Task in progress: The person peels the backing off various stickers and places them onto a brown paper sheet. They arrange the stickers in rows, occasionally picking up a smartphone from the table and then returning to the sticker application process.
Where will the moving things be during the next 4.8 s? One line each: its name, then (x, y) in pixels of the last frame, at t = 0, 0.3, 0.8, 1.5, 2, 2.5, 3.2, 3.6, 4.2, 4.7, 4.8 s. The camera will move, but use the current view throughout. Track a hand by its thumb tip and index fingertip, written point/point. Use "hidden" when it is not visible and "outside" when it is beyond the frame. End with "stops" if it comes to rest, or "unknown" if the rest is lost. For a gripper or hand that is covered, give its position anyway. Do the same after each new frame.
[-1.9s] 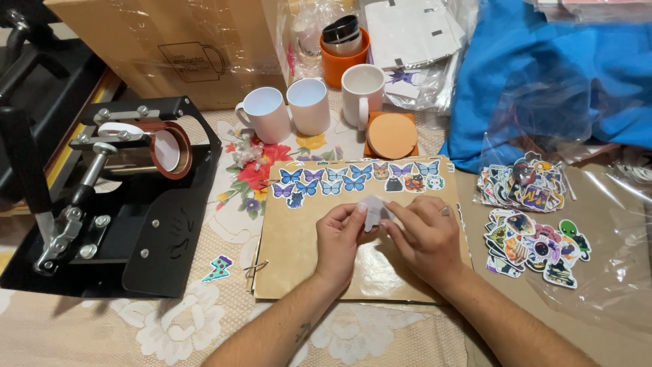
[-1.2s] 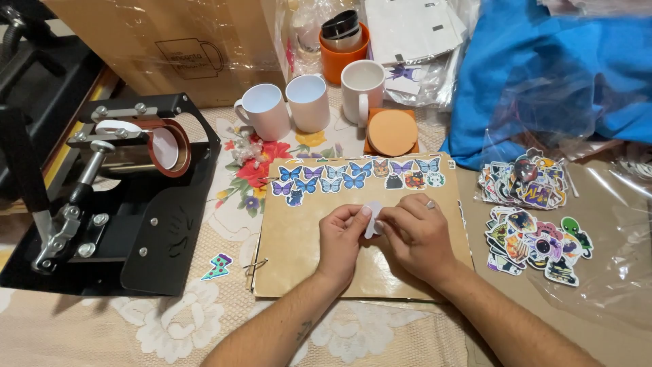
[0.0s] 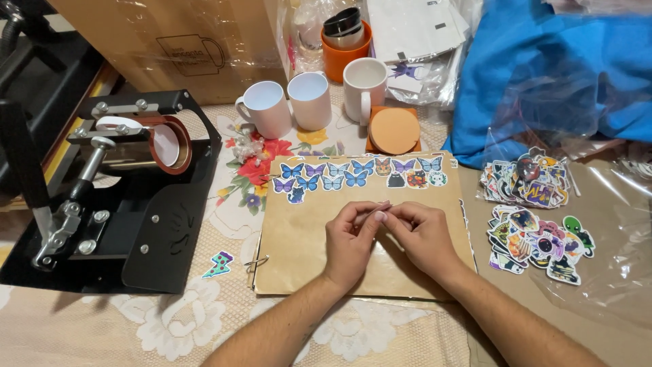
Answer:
black cat "WHAT?" sticker: (375, 212) (376, 211) (366, 208) (379, 199) (388, 199) (390, 202) (389, 208) (547, 210) (537, 229) stops
left hand: (380, 212)/(384, 204) (374, 207)/(383, 205) (366, 204)/(368, 199) (383, 217)/(382, 208) (382, 214)/(390, 209) (381, 214)/(389, 208) (373, 206)/(388, 217) (374, 209)/(383, 200) (401, 251)/(400, 233) (385, 254)/(382, 227) (384, 252)/(382, 231)
right hand: (383, 215)/(381, 220) (382, 217)/(377, 221) (386, 216)/(379, 223) (395, 204)/(392, 223) (398, 202)/(391, 216) (411, 195)/(403, 205) (406, 202)/(419, 190) (546, 204)/(549, 207) (399, 250)/(395, 249) (422, 222)/(357, 217) (420, 226)/(354, 218)

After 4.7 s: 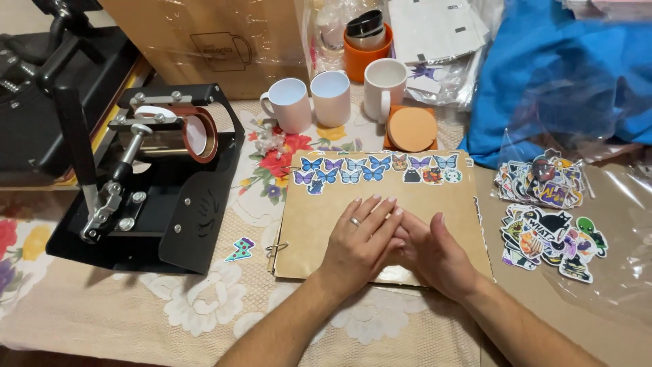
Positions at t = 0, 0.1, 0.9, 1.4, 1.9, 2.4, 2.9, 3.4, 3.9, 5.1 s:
blue cat sticker: (316, 187) (316, 187) (316, 187) (316, 187) (316, 187) (316, 187) (316, 187) (318, 186) (312, 183) (408, 216)
left hand: (402, 238)/(400, 213) (401, 237)/(400, 217) (281, 154)/(285, 136) (252, 133)/(248, 122) (252, 140)/(258, 138) (270, 134)/(262, 137) (264, 139)/(261, 132) (257, 130)/(254, 124) (264, 126)/(265, 110) (399, 225)/(408, 222)
right hand: (439, 209)/(375, 204) (437, 212)/(372, 205) (430, 207)/(387, 204) (450, 191)/(439, 178) (409, 190)/(402, 182) (319, 191)/(317, 174) (323, 198)/(324, 173) (322, 186)/(321, 178) (324, 175)/(324, 175) (417, 225)/(424, 221)

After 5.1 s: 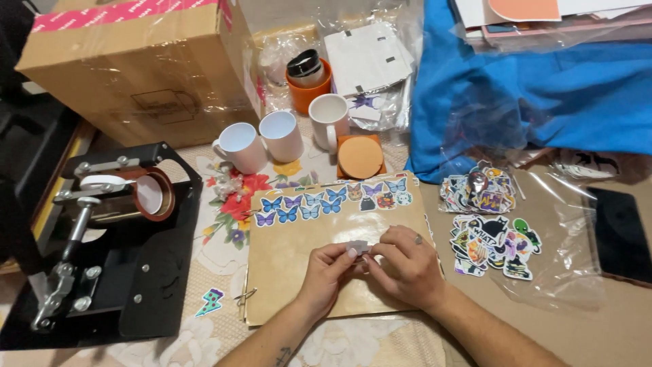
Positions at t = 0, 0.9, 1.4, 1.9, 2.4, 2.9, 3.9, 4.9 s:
blue cat sticker: (358, 248) (357, 251) (356, 245) (359, 249) (366, 254) stops
left hand: (357, 252)/(365, 247) (359, 256)/(368, 251) (351, 250)/(352, 237) (352, 251)/(349, 238) (361, 255)/(362, 254) (355, 259)/(358, 259) (364, 260)/(362, 257) (364, 258)/(356, 257)
right hand: (367, 255)/(373, 250) (363, 252)/(361, 248) (365, 255)/(365, 237) (367, 258)/(366, 259) (372, 260)/(373, 266) (372, 263)/(377, 273) (373, 261)/(378, 271) (373, 261)/(370, 267)

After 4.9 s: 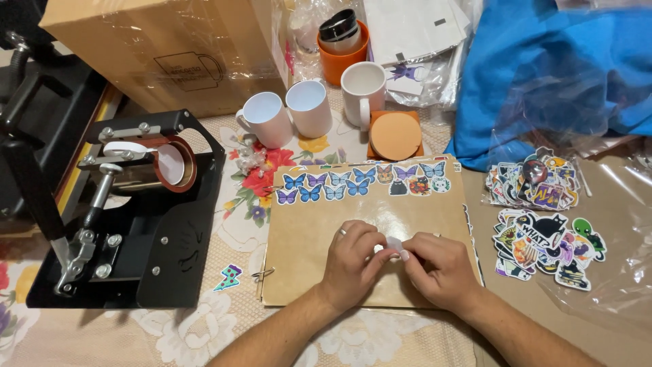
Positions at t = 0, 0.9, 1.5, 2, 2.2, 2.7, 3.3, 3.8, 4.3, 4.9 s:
blue cat sticker: (394, 246) (393, 247) (390, 243) (389, 241) (389, 240) (396, 238) (417, 210) hidden hidden (553, 239)
left hand: (393, 247)/(384, 244) (385, 249)/(385, 246) (377, 239)/(377, 242) (373, 235)/(373, 239) (372, 235)/(372, 238) (360, 227)/(363, 232) (237, 170)/(240, 161) (236, 152)/(231, 153) (228, 148)/(234, 141) (384, 213)/(382, 186)
right hand: (403, 251)/(399, 257) (396, 251)/(395, 257) (397, 250)/(394, 256) (398, 248)/(396, 255) (398, 248)/(397, 256) (403, 243)/(410, 257) (427, 225)/(423, 219) (548, 240)/(567, 255) (565, 248)/(563, 271) (421, 197)/(415, 181)

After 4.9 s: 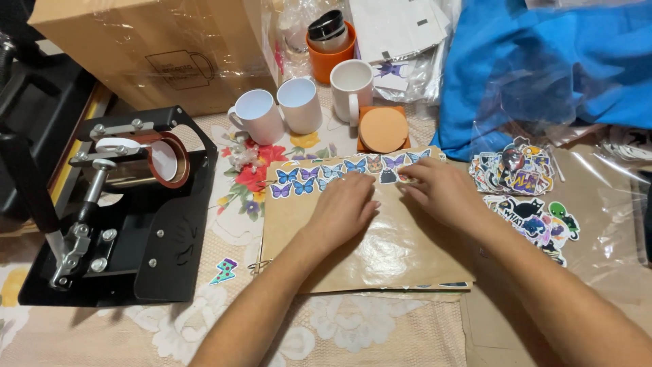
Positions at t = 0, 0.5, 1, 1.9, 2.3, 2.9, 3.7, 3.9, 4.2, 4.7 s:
small black cat sticker: (388, 176) (388, 176) (381, 176) (370, 201) (380, 198) (382, 202) (382, 205) stops
left hand: (375, 205)/(373, 180) (395, 212)/(362, 152) (392, 208)/(366, 156) (360, 183)/(383, 192) (381, 206)/(388, 205) (384, 209)/(392, 210) (381, 207)/(387, 215) stops
right hand: (410, 189)/(404, 174) (392, 186)/(387, 168) (388, 174)/(389, 170) (404, 210)/(398, 213) (396, 210)/(395, 206) (396, 209)/(392, 208) (392, 215)/(396, 205) (389, 215)/(389, 207) stops

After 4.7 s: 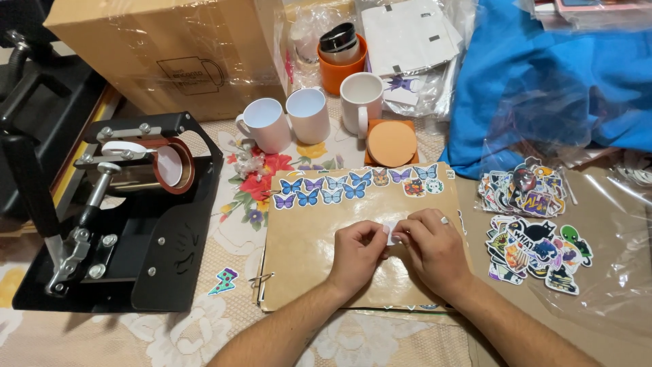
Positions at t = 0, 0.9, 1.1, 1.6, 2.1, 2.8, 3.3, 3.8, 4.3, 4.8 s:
left hand: (387, 229)/(392, 236) (386, 228)/(391, 236) (385, 227)/(391, 236) (385, 226)/(391, 234) (384, 226)/(390, 233) (384, 225)/(389, 233) (384, 225)/(389, 232) (381, 224)/(387, 232) (394, 236)/(398, 232) (522, 255)/(522, 256)
right hand: (398, 231)/(398, 231) (401, 231)/(400, 231) (401, 231)/(401, 231) (401, 230)/(401, 231) (402, 230)/(402, 231) (404, 228)/(403, 230) (407, 226)/(405, 228) (411, 224)/(408, 227) (494, 202)/(473, 199) outside/(638, 247)

